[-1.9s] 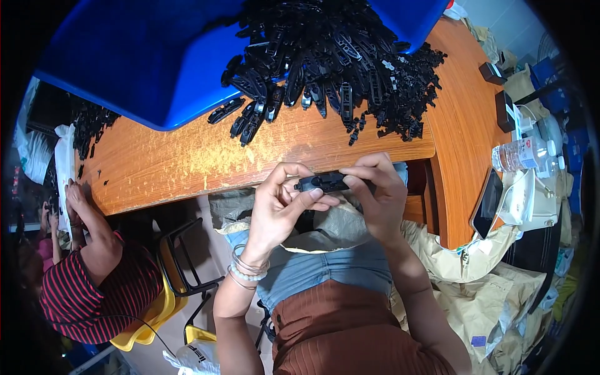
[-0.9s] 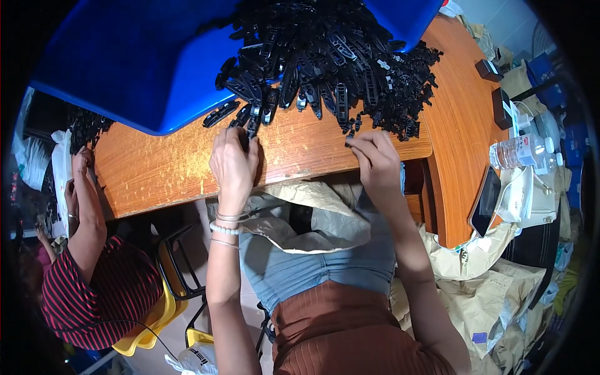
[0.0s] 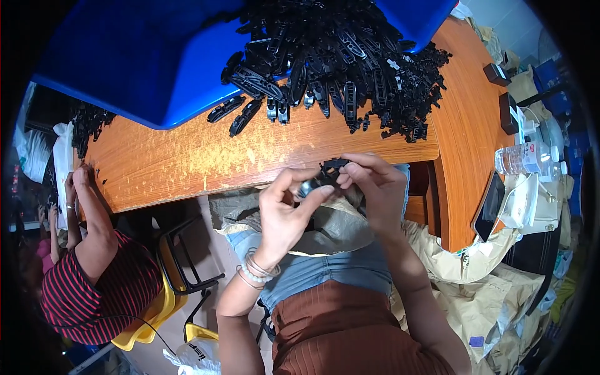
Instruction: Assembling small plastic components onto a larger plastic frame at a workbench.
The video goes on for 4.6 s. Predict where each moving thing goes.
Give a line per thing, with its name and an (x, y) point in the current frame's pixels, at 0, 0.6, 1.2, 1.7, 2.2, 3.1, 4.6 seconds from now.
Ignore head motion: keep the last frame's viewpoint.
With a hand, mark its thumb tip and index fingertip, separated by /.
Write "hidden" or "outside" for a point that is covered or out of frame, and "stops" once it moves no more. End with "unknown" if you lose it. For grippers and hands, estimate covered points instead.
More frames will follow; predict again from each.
black oval plastic frame: (283, 108) (283, 108) (283, 108) (283, 142) (298, 147) (321, 177) hidden
black oval plastic frame: (272, 107) (272, 107) (272, 107) (272, 107) (272, 107) (272, 107) (320, 157)
small black plastic clip: (335, 164) (333, 184) hidden hidden hidden hidden hidden
small black plastic clip: hidden hidden hidden hidden (367, 124) (333, 175) hidden
left hand: (322, 188)/(318, 179) (328, 194)/(324, 179) (299, 135)/(290, 134) (280, 151)/(267, 146) (296, 160)/(285, 155) (320, 190)/(317, 172) (311, 165)/(311, 147)
right hand: (351, 167)/(343, 156) (351, 186)/(346, 176) (352, 179)/(345, 167) (364, 121)/(367, 121) (370, 119)/(372, 116) (342, 177)/(340, 170) (356, 156)/(346, 148)

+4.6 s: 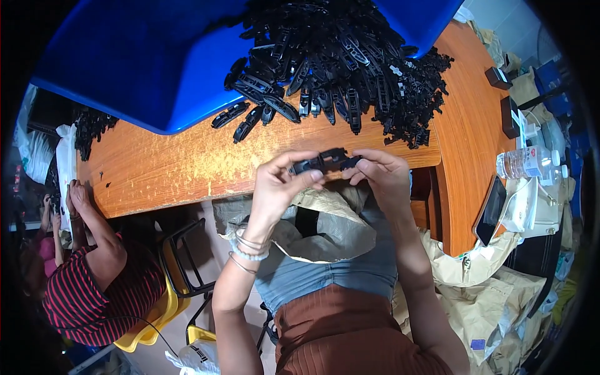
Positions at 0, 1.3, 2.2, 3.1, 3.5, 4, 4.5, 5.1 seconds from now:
black oval plastic frame: (323, 165) (344, 208) (318, 232) hidden hidden hidden hidden hidden
black oval plastic frame: (282, 109) (282, 109) (282, 109) (311, 162) (323, 185) (324, 189) hidden hidden
black oval plastic frame: (247, 124) (247, 124) (247, 124) (247, 124) (247, 124) (247, 124) (248, 119) (287, 161)
small black plastic clip: (333, 154) (349, 198) hidden hidden hidden hidden hidden hidden
small black plastic clip: hidden hidden hidden (361, 153) (335, 182) (339, 186) hidden hidden
left hand: (315, 172)/(314, 154) (336, 218)/(330, 197) (308, 219)/(316, 205) (315, 169)/(310, 143) (329, 196)/(331, 176) (320, 198)/(323, 188) (246, 128)/(235, 121) (284, 168)/(278, 158)
right hand: (359, 163)/(349, 155) (367, 202)/(363, 196) (334, 235)/(324, 223) (368, 167)/(368, 153) (348, 181)/(348, 175) (341, 199)/(337, 181) (408, 138)/(405, 127) (391, 147)/(386, 139)

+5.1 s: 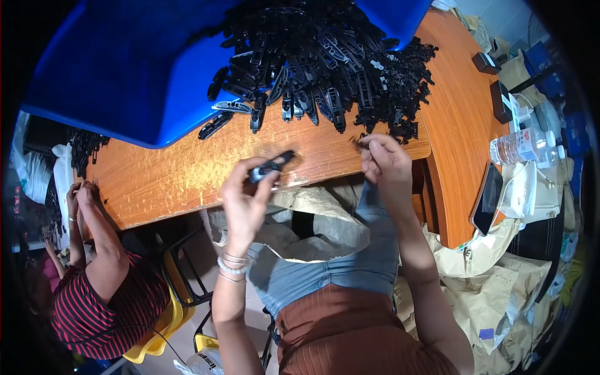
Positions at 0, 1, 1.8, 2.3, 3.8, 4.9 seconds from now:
black oval plastic frame: (271, 166) (309, 200) hidden hidden hidden hidden
black oval plastic frame: (258, 112) (258, 112) (280, 156) (307, 180) hidden hidden
black oval plastic frame: (216, 125) (216, 125) (216, 125) (216, 125) (272, 147) (309, 191)
small black plastic clip: (360, 142) (327, 193) hidden hidden hidden hidden
small black plastic clip: hidden (368, 138) (361, 137) (322, 175) hidden hidden
small black plastic clip: hidden hidden hidden hidden (357, 136) (327, 185)
left hand: (271, 173)/(264, 163) (310, 204)/(312, 190) (276, 170)/(270, 161) (309, 188)/(305, 172) (268, 157)/(260, 150) (311, 196)/(315, 180)
right hand: (377, 142)/(371, 135) (329, 204)/(324, 187) (367, 146)/(371, 141) (343, 176)/(339, 163) (369, 137)/(370, 134) (331, 196)/(325, 178)

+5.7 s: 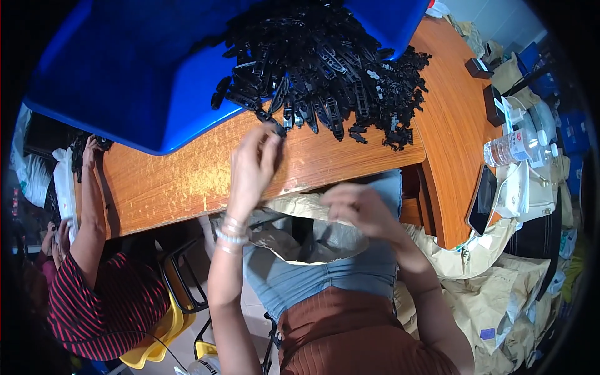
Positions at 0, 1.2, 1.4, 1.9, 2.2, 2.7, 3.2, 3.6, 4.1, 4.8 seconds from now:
black oval plastic frame: (272, 124) (307, 192) (313, 192) (316, 197) hidden hidden hidden hidden hidden hidden
black oval plastic frame: (335, 118) (335, 118) (335, 118) (335, 118) (335, 118) (337, 123) (322, 168) (319, 179) hidden hidden
small black plastic clip: hidden hidden hidden (354, 128) (354, 128) (356, 134) (335, 164) (331, 175) hidden hidden
small black plastic clip: hidden hidden hidden hidden hidden hidden (378, 138) (378, 138) (378, 138) (360, 170)
left hand: (280, 141)/(277, 134) (315, 199)/(315, 184) (315, 200)/(315, 184) (315, 205)/(317, 192) (310, 211)/(314, 191) (334, 141)/(338, 124) (322, 176)/(316, 162) (324, 190)/(319, 176) (300, 164)/(298, 164) (318, 186)/(314, 175)
right hand: (332, 207)/(323, 196) (335, 195)/(328, 187) (339, 192)/(337, 184) (334, 199)/(333, 184) (330, 225)/(320, 214) (358, 136)/(358, 131) (346, 165)/(343, 158) (342, 182)/(340, 172) (343, 217)/(335, 207) (374, 178)/(374, 172)

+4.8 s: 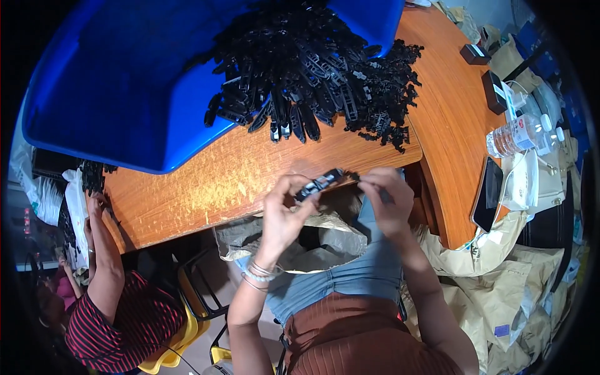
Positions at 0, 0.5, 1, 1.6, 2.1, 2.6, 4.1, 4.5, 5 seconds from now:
black oval plastic frame: (318, 185) (317, 215) (313, 216) hidden hidden hidden hidden hidden hidden
small black plastic clip: (352, 175) (324, 211) hidden hidden hidden hidden hidden hidden hidden
heap of black oval plastic frames: (290, 74) (290, 74) (290, 74) (290, 74) (295, 76) (255, 132) (247, 132) stops
left hand: (313, 194)/(307, 184) (329, 224)/(327, 204) (320, 222)/(319, 207) (300, 248)/(300, 231) (370, 148)/(378, 122) (338, 160)/(341, 134) (314, 218)/(313, 199) (309, 220)/(309, 209) (318, 185)/(314, 163)
right hand: (368, 182)/(366, 177) (340, 216)/(334, 209) (336, 220)/(331, 208) (357, 175)/(350, 168) (334, 49)/(332, 40) (276, 87)/(272, 80) (330, 201)/(329, 197) (323, 216)/(321, 201) (348, 198)/(340, 192)

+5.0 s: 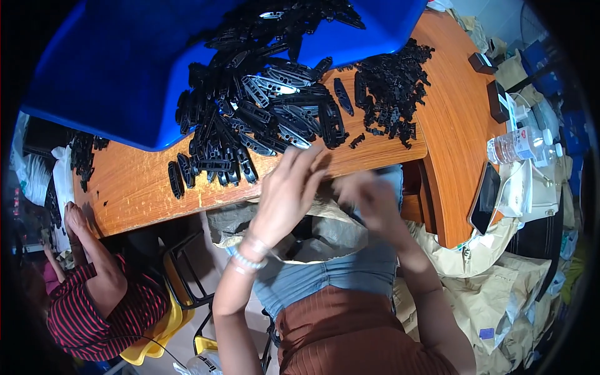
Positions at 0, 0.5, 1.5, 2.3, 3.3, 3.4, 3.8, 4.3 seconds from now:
black oval plastic frame: (327, 127) (320, 129) (321, 186) hidden hidden hidden hidden hidden
black oval plastic frame: hidden hidden (279, 146) (279, 141) (320, 204) (316, 203) (315, 203) hidden
small black plastic clip: (357, 141) (357, 146) (334, 182) hidden hidden hidden hidden hidden
small black plastic clip: hidden hidden (348, 143) (348, 152) (325, 201) (324, 200) (327, 199) hidden
left hand: (323, 173)/(321, 150) (320, 142)/(316, 125) (319, 192)/(314, 182) (286, 166)/(286, 151) (326, 217)/(319, 190) (320, 212)/(316, 193) (314, 210)/(312, 204) (290, 158)/(294, 141)
right hand: (351, 189)/(344, 182) (368, 154)/(368, 148) (338, 188)/(337, 170) (348, 157)/(347, 151) (340, 197)/(334, 191) (341, 197)/(336, 190) (331, 211)/(331, 193) (382, 149)/(382, 143)

